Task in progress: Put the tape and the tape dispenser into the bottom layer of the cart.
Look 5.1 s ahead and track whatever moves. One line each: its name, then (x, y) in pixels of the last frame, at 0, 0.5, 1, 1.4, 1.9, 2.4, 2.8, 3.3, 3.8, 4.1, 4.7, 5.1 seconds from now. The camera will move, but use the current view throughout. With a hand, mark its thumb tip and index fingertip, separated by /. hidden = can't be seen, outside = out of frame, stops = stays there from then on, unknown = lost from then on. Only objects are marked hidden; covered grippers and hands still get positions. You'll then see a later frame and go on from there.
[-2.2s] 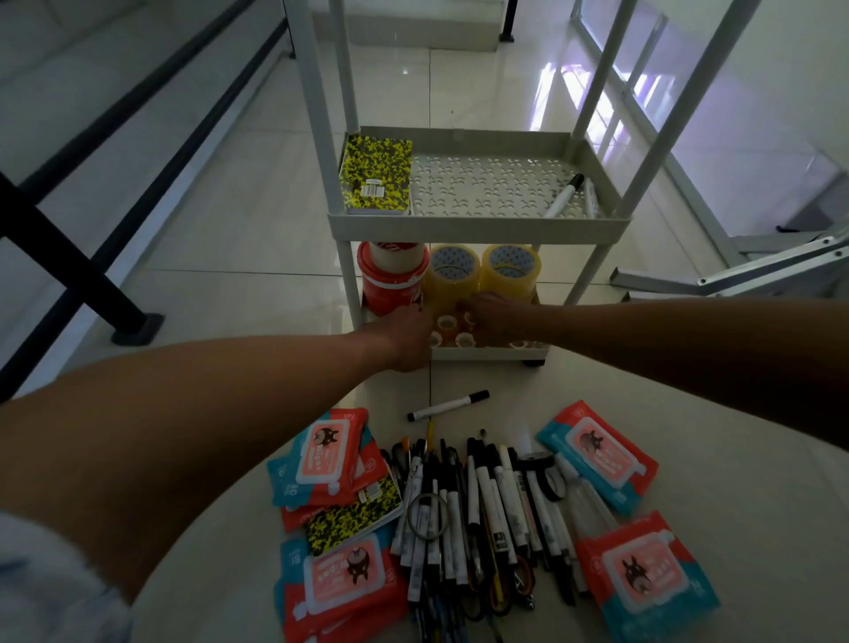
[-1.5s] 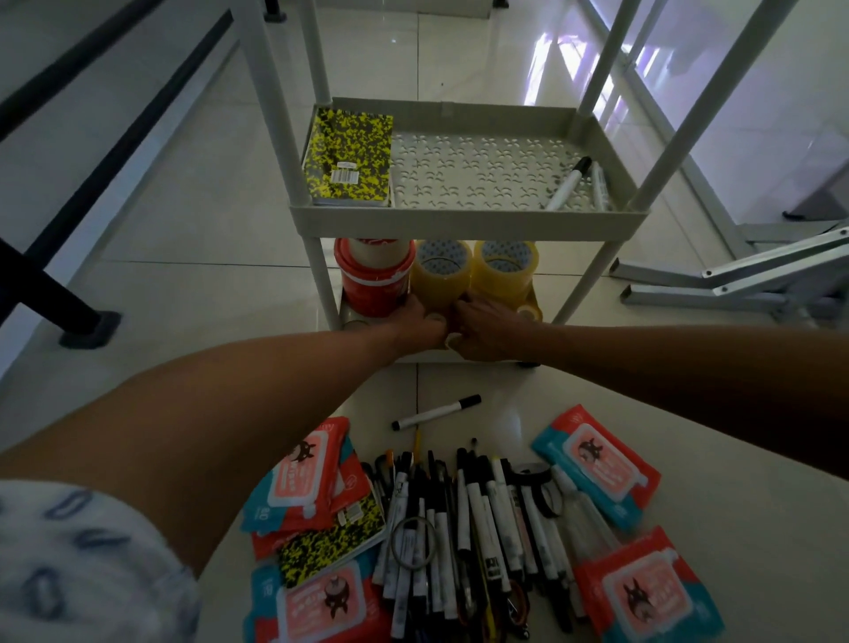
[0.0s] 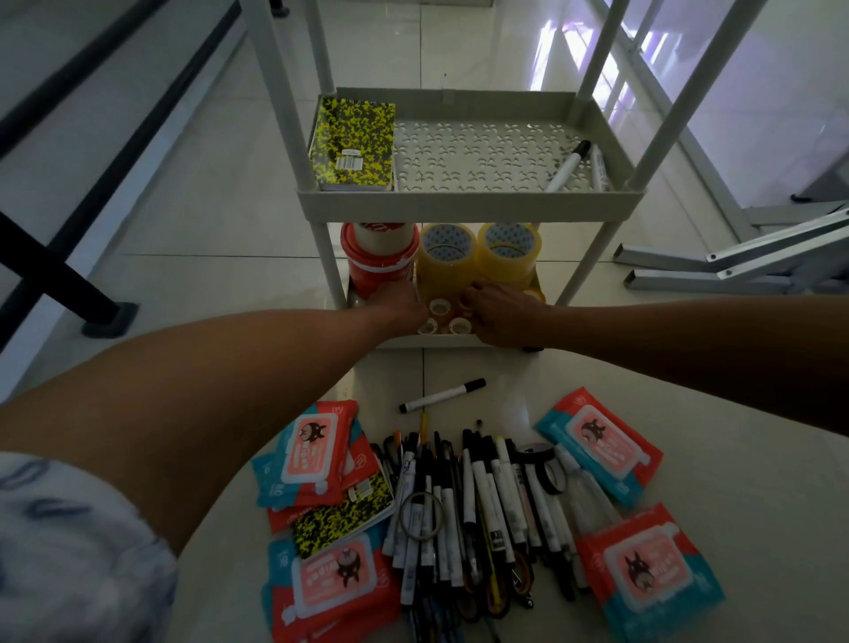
black tape roll: (422, 516) (422, 516) (421, 514) (422, 499) (409, 409) (446, 397) (446, 379) (432, 373) (375, 361) (376, 361) (373, 365) (365, 342)
black tape roll: (544, 471) (544, 471) (547, 469) (548, 468) (532, 454) (489, 404) (472, 387) (457, 380) (415, 308) (392, 316) (394, 321) (388, 343)
left hand: (425, 307)/(419, 311) (429, 371)/(432, 365) (413, 556)/(452, 486) (419, 530)/(451, 474) (425, 431)/(429, 408) (474, 447)/(470, 384) (479, 415)/(468, 368) (463, 408)/(439, 363) (397, 386)/(373, 351) (397, 388)/(372, 352) (393, 390)/(367, 355) (387, 369)/(359, 339)
right hand: (467, 316)/(466, 301) (481, 370)/(464, 354) (556, 492)/(529, 441) (557, 496)/(537, 443) (542, 488)/(530, 448) (476, 386)/(485, 401) (477, 372)/(466, 390) (456, 375)/(443, 374) (400, 299)/(424, 307) (377, 322)/(392, 306) (403, 309)/(410, 315) (359, 324)/(368, 332)

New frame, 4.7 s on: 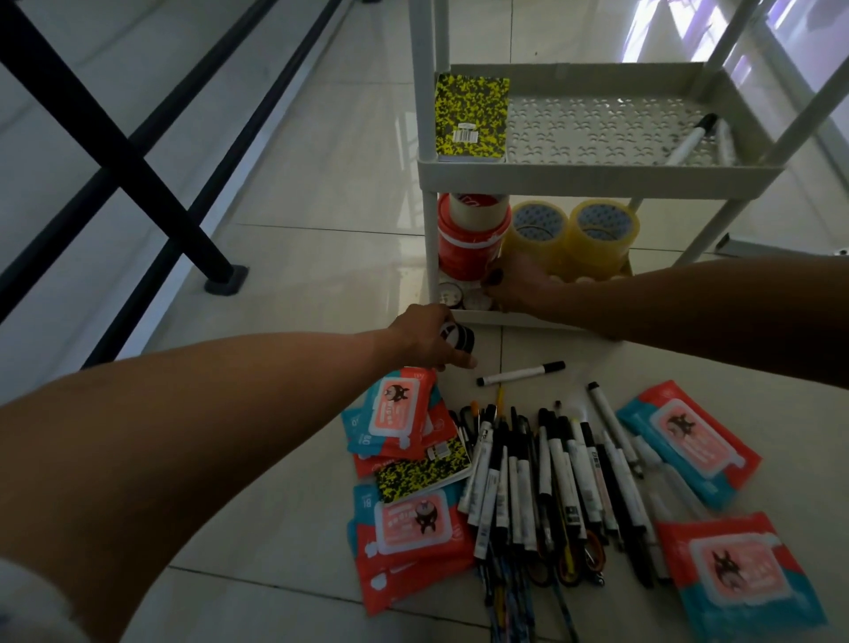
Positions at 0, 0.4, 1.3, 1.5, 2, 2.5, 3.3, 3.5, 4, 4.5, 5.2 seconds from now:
black tape roll: (458, 337) (452, 315) (466, 308) (465, 306) (450, 335) (446, 329) (448, 326) (456, 316) (491, 272) (488, 280) (484, 292)
black tape roll: (478, 298) (475, 316) (480, 304) (481, 297) (484, 290) (478, 285) (476, 290) (478, 293) (482, 302) (482, 302) hidden
left hand: (478, 361)/(453, 327) (474, 341)/(447, 311) (483, 337)/(471, 293) (485, 333)/(474, 292) (479, 358)/(437, 342) (451, 358)/(445, 313) (462, 347)/(446, 310) (468, 339)/(448, 302) (480, 334)/(468, 307) (489, 341)/(461, 307) (497, 343)/(474, 304)
right hand: (488, 287)/(494, 293) (451, 296)/(457, 305) (478, 321)/(473, 311) (480, 310)/(481, 304) (469, 304)/(483, 281) (471, 300)/(481, 285) (467, 290)/(475, 289) (462, 287)/(469, 292) (503, 268)/(510, 275) (497, 275)/(508, 277) (490, 277)/(503, 278)

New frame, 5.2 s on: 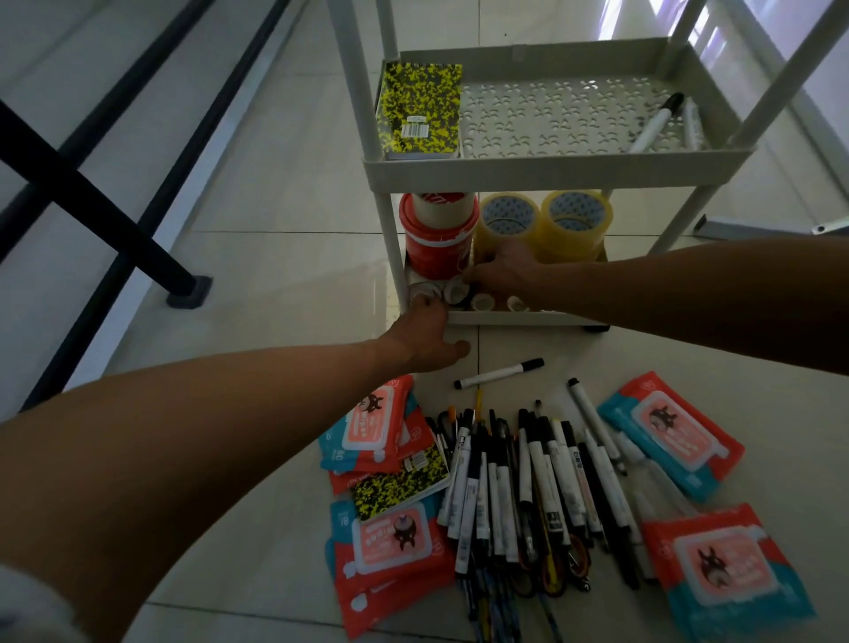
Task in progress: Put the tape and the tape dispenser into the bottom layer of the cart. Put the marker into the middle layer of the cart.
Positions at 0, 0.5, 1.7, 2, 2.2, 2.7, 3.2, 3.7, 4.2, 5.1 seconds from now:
left hand: (471, 345)/(447, 305) (467, 356)/(444, 306) (456, 351)/(449, 301) (458, 361)/(456, 299) (460, 349)/(461, 298) (467, 388)/(468, 345) (433, 393)/(426, 363) (393, 418)/(363, 388) (400, 443)/(351, 377) (462, 453)/(439, 432)
right hand: (461, 275)/(475, 276) (461, 280)/(473, 275) (467, 294)/(461, 286) (473, 287)/(472, 281) (472, 284)/(479, 283) (522, 353)/(522, 349) (545, 405)/(542, 401) (570, 388)/(570, 385) (558, 404)/(557, 400) (543, 467)/(560, 462)

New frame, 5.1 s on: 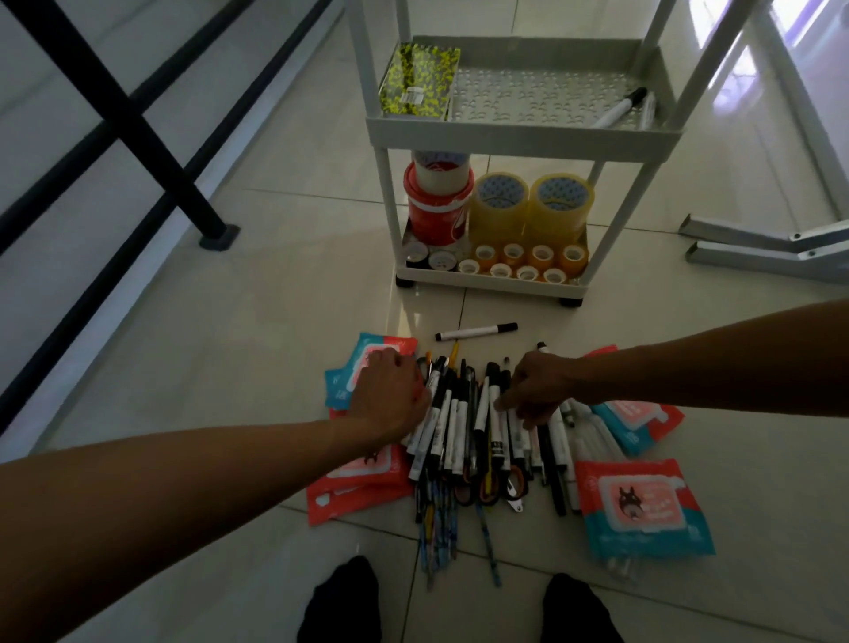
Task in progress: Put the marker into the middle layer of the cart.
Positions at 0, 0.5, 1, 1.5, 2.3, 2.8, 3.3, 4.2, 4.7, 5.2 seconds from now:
large bunch of white markers: (440, 424) (436, 420) (443, 415) (451, 420) (440, 398) (447, 401) (458, 392) (436, 379) (441, 391) (443, 378)
small bunch of white markers: (507, 424) (501, 421) (504, 421) (556, 401) (542, 405) (535, 388) (498, 398) (508, 411) (502, 407) (465, 375)
left hand: (428, 384)/(413, 367) (444, 397)/(431, 398) (433, 364)/(425, 370) (486, 406)/(454, 388) (468, 366)/(440, 365) (478, 369)/(460, 373) (480, 365)/(483, 353) (461, 366)/(450, 368) (475, 376)/(468, 382) (472, 351)/(475, 367)
right hand: (497, 407)/(515, 408) (487, 408)/(501, 403) (486, 403)/(495, 405) (542, 382)/(545, 393) (529, 399)/(539, 397) (520, 374)/(530, 377) (485, 397)/(479, 396) (499, 408)/(521, 408) (478, 406)/(497, 408) (471, 366)/(467, 369)

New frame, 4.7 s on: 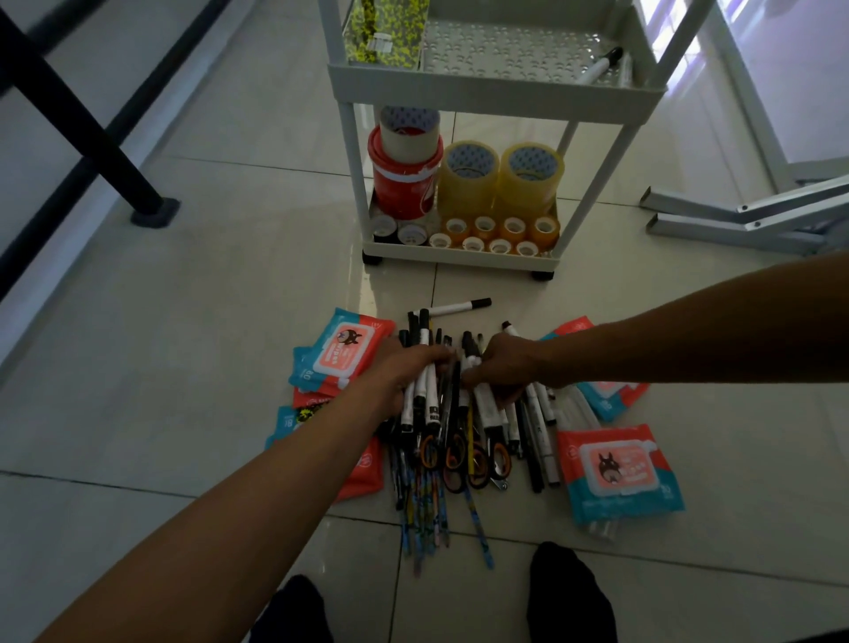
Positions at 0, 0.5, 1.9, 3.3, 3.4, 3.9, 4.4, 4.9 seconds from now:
large bunch of white markers: (419, 371) (423, 358) (429, 330) (406, 355) (407, 355) (407, 358) (416, 339) (442, 202)
small bunch of white markers: (482, 384) (444, 354) hidden (499, 396) (502, 396) (465, 380) (471, 322) (506, 203)
left hand: (454, 354)/(446, 361) (452, 328)/(455, 344) (467, 330)/(450, 312) (437, 350)/(409, 341) (438, 350)/(413, 343) (435, 350)/(404, 343) (447, 334)/(424, 330) (479, 180)/(481, 169)
right hand: (459, 385)/(478, 385) (452, 343)/(447, 347) (462, 297)/(457, 310) (488, 384)/(508, 376) (491, 376)/(509, 369) (449, 370)/(467, 374) (462, 310)/(466, 319) (487, 142)/(474, 183)

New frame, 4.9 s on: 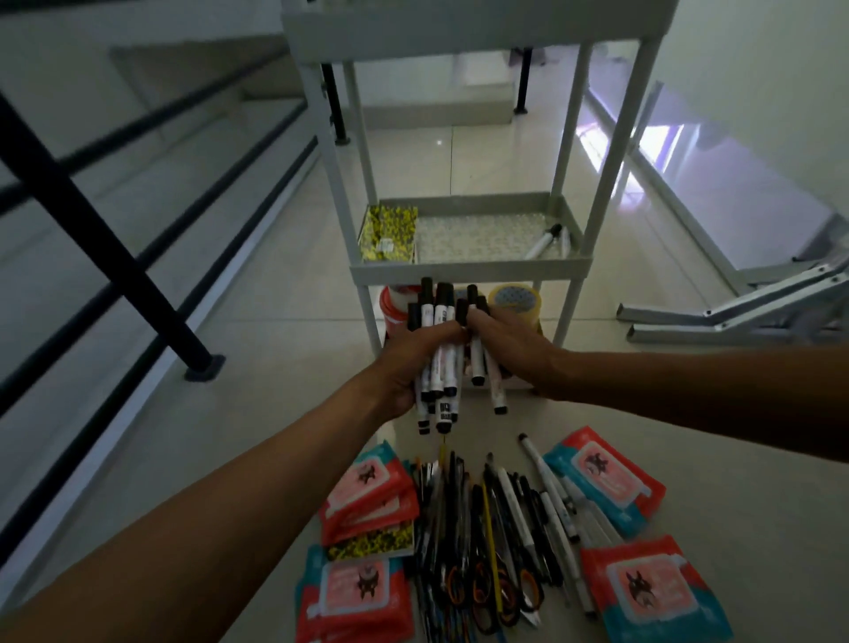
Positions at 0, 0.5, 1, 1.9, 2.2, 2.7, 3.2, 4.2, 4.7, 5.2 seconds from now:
large bunch of white markers: (436, 351) (445, 264) (453, 188) (448, 239) (447, 239) (461, 240) (456, 231) (457, 232) (460, 234) (475, 239)
small bunch of white markers: (486, 349) (497, 207) (485, 179) (481, 232) (484, 231) (491, 233) (500, 233) (492, 231) stops
white marker with black cap: (543, 243) (543, 243) (543, 243) (543, 243) (543, 243) (543, 243) (543, 243) (542, 247) (508, 241) (506, 240)
right hand: (464, 308)/(459, 336) (478, 185)/(474, 208) (472, 158)/(467, 177) (478, 228)/(487, 233) (476, 234)/(494, 233) (483, 227)/(500, 226) (497, 225)/(509, 227) (529, 230)/(541, 216) (505, 243)/(517, 231) (512, 223)/(516, 219)

